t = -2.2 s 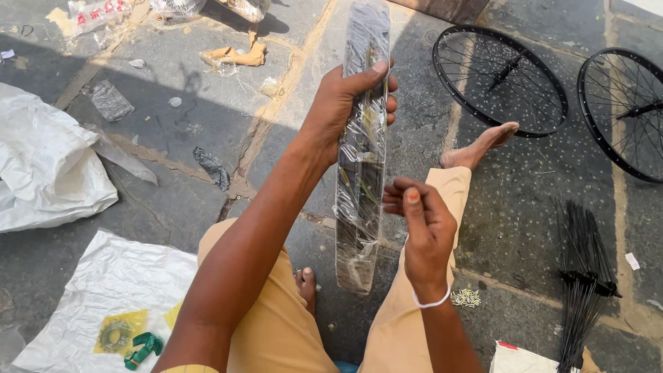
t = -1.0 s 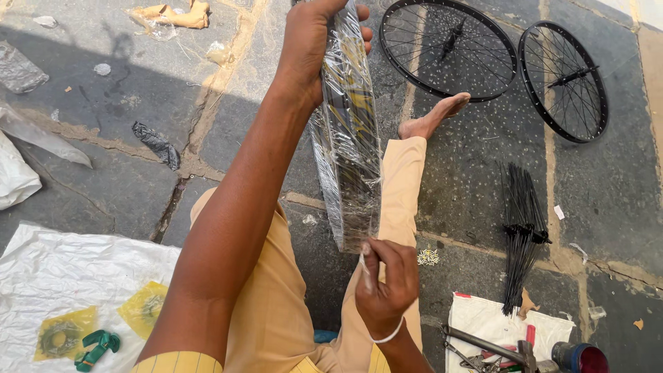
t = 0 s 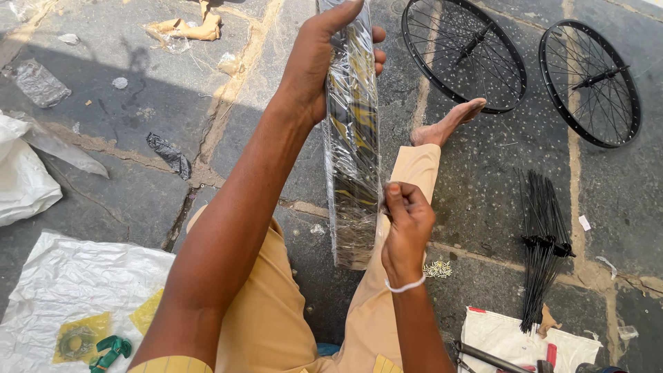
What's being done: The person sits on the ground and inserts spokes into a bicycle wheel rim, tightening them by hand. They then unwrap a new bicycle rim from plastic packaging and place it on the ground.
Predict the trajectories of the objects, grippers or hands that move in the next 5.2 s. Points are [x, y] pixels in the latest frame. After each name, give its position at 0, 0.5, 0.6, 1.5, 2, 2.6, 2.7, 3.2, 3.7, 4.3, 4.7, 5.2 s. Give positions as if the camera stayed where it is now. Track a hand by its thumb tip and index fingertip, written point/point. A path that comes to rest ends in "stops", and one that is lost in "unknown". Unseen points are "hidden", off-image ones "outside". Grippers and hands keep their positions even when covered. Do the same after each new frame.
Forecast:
pair of black bicycle rims: [352, 130] [353, 152] [366, 193] [388, 260] [402, 270] [431, 327] [410, 281] [412, 350] [397, 272] [381, 256] [385, 295] [407, 273]
clear plastic wrap: [352, 140] [354, 163] [366, 185] [385, 237] [431, 281] [494, 274] [438, 244] outside [373, 295] outside outside [465, 342]
left hand: [356, 5]/[371, 24] [341, 117]/[362, 136] [359, 105]/[382, 134] [349, 238]/[351, 253] [505, 361]/[466, 347] [406, 296]/[401, 270] [379, 282]/[375, 251] outside [361, 337]/[364, 300] outside outside outside/[351, 323]
right hand: [392, 187]/[386, 185] [391, 214]/[364, 211] [403, 218]/[380, 213] [375, 363]/[376, 335] [389, 354]/[389, 327] [496, 268]/[490, 264] [436, 260]/[429, 257] [474, 318]/[469, 285] [391, 369]/[431, 309] [377, 370]/[430, 331] outside [504, 344]/[495, 330]

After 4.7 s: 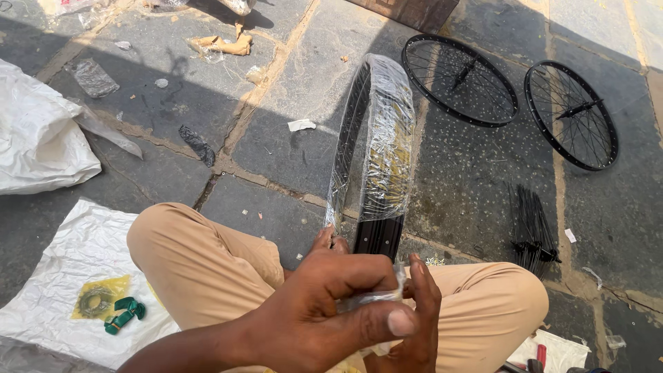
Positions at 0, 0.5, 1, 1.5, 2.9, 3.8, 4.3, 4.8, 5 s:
pair of black bicycle rims: [371, 192] [388, 185] [382, 213] [387, 215] [396, 208] [400, 220] stops
clear plastic wrap: [375, 295] [442, 306] [437, 174] [376, 186] [446, 204] [419, 185] [531, 68] [529, 131] [549, 138]
left hand: [419, 332]/[385, 334] [356, 278]/[344, 229] [390, 254]/[392, 253] [365, 169]/[359, 183] [400, 248]/[399, 234] [456, 131]/[430, 138] [422, 86]/[406, 47] [404, 230]/[396, 205] [485, 273]/[467, 121]
right hand: [371, 305]/[420, 267] [474, 301]/[468, 298] [400, 212]/[391, 207] [429, 209]/[422, 207] [453, 213]/[443, 213] [497, 214]/[490, 195] outside/[590, 195] unknown

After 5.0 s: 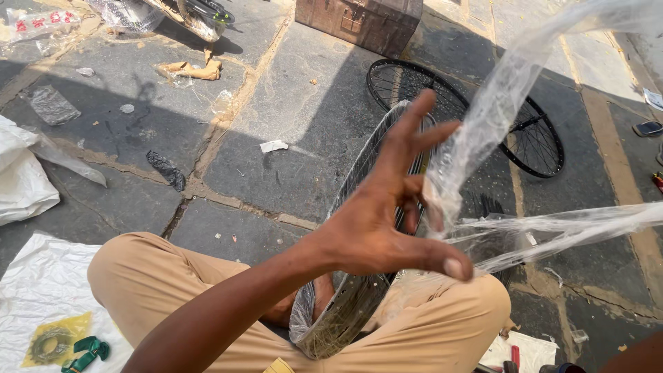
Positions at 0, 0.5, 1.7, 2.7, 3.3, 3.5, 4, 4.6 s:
pair of black bicycle rims: [363, 233] [363, 233] [358, 221] [352, 216] stops
clear plastic wrap: [492, 145] [504, 229] [335, 221] [372, 178] [315, 178] [357, 164] [483, 219] [484, 178]
left hand: [445, 274]/[420, 132] [432, 234]/[442, 228] [316, 208]/[325, 223] [387, 91]/[363, 121] [279, 70]/[273, 110] [371, 43]/[347, 93] [527, 104]/[477, 142] [384, 276]/[366, 282]
right hand: [632, 138]/[604, 141] [497, 266]/[519, 227] [326, 246]/[319, 256] [428, 215]/[436, 181] [424, 201]/[405, 156] [437, 211]/[404, 158] [443, 213]/[440, 202] [471, 205]/[450, 189]

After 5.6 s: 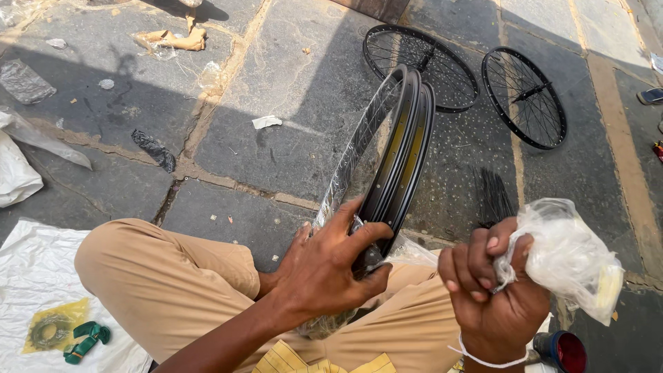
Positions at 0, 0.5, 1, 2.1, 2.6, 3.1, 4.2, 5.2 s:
pair of black bicycle rims: [373, 197] [384, 195] [369, 197] [322, 100] [301, 90] [294, 84] [296, 72] [288, 98]
clear plastic wrap: [559, 254] [399, 265] [407, 271] [346, 275] [311, 223] [305, 293] [301, 226] [293, 274]
left hand: [388, 271]/[387, 229] [384, 284]/[387, 230] [421, 152]/[414, 132] outside/[331, 4] [320, 6]/[308, 15] outside outside/[300, 2] [299, 9]/[288, 23]
right hand: [521, 245]/[486, 249] [404, 275]/[408, 248] [377, 275]/[387, 256] [348, 278]/[347, 267] [326, 220]/[322, 183] [328, 264]/[326, 237] [319, 250]/[323, 225] [315, 292]/[312, 272]

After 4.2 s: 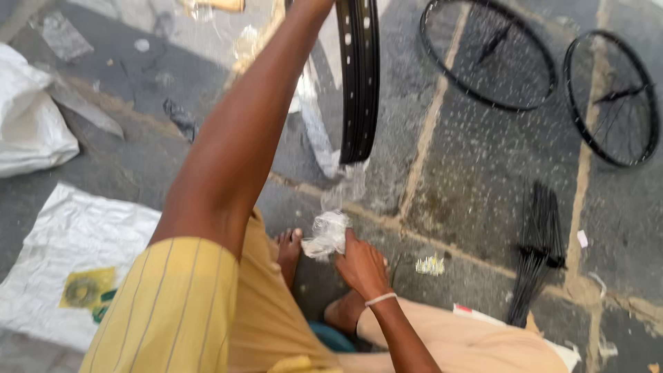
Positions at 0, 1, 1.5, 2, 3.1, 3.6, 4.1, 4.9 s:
pair of black bicycle rims: [342, 78] [331, 103] [319, 106] [321, 99] [305, 92] [312, 99] [325, 102] [335, 103]
clear plastic wrap: [327, 233] [313, 279] [327, 142] [309, 206] [315, 226] [319, 269] [307, 229] [321, 248]
left hand: outside/[355, 5] [353, 13]/[340, 27] [357, 36]/[330, 33] [309, 26]/[284, 23] [342, 71]/[301, 45] outside/[334, 9] [354, 84]/[310, 35] [372, 4]/[356, 28]
right hand: [342, 259]/[349, 235] [333, 300]/[333, 279] [329, 169]/[350, 149] [326, 231]/[344, 179] [325, 238]/[349, 187] [334, 252]/[336, 236] [315, 250]/[330, 207] [334, 256]/[352, 224]

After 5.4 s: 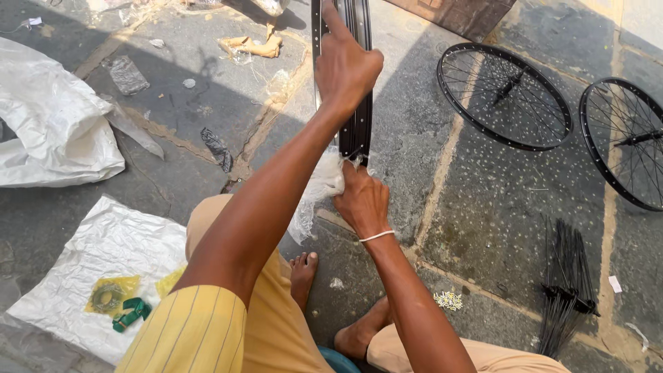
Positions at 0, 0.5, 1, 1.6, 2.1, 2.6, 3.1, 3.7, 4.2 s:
pair of black bicycle rims: [347, 83] [295, 45] [273, 113] [276, 137] stops
clear plastic wrap: [319, 189] [358, 228] [441, 217] [458, 86] [376, 106] [419, 130] [423, 150] [444, 133] [430, 131]
left hand: [371, 21]/[349, 16] outside/[249, 2] [232, 166]/[215, 171] [355, 73]/[394, 89] [393, 81]/[400, 72] [399, 120]/[406, 99] [433, 116]/[444, 114] [441, 79]/[447, 105] [444, 82]/[464, 94]
right hand: [339, 186]/[343, 158] [380, 248]/[386, 233] [431, 222]/[437, 208] [468, 74]/[455, 67] [455, 119]/[495, 78] [463, 129]/[463, 111] [459, 116]/[446, 122] [480, 84]/[441, 93] [457, 88]/[447, 112]

